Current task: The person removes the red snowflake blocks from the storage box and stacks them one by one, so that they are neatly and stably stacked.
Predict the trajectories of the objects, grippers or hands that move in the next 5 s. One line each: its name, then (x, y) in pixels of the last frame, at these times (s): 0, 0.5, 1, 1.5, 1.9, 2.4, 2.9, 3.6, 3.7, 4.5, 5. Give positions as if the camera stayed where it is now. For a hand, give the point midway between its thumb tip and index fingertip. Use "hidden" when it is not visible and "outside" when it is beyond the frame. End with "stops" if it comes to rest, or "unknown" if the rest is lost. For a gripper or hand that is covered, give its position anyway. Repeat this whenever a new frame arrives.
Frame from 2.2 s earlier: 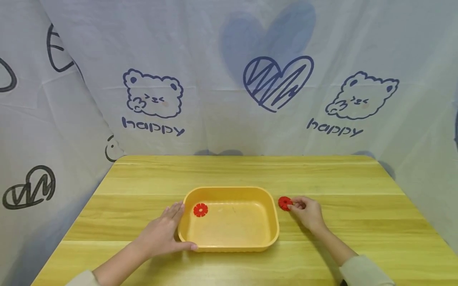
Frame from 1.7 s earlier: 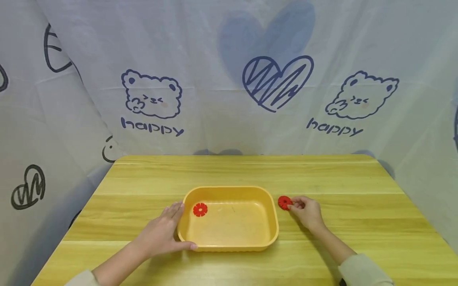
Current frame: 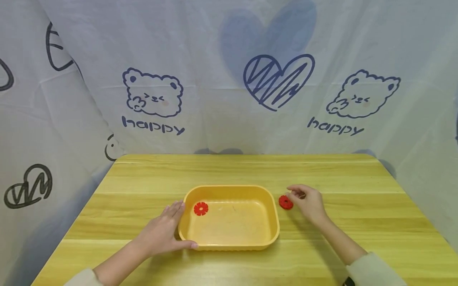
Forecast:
right hand: (283, 189) (274, 187) (260, 186) (245, 186) (234, 188) (222, 188) (212, 191) (205, 198) (205, 199) (208, 204) (207, 207)

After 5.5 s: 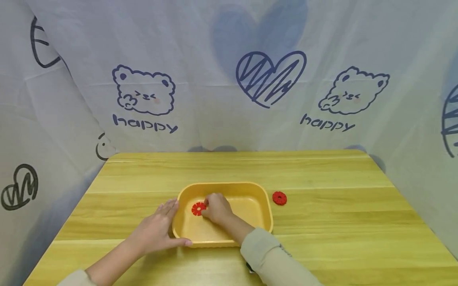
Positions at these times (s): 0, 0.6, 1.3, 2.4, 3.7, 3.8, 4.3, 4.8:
red snowflake block: (199, 209) (203, 208) (206, 205) (218, 197) (243, 188) (245, 187) (262, 185) (276, 186)
right hand: (205, 208) (208, 205) (210, 202) (222, 197) (245, 188) (247, 188) (264, 186) (277, 188)

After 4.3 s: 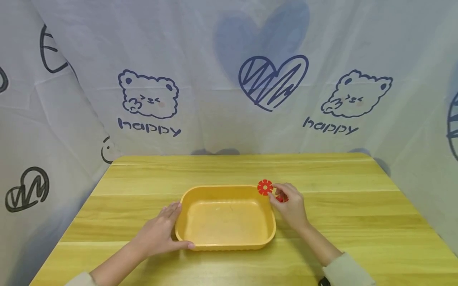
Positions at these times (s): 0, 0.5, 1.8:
red snowflake block: (265, 188) (279, 189) hidden
right hand: (266, 189) (279, 190) unknown

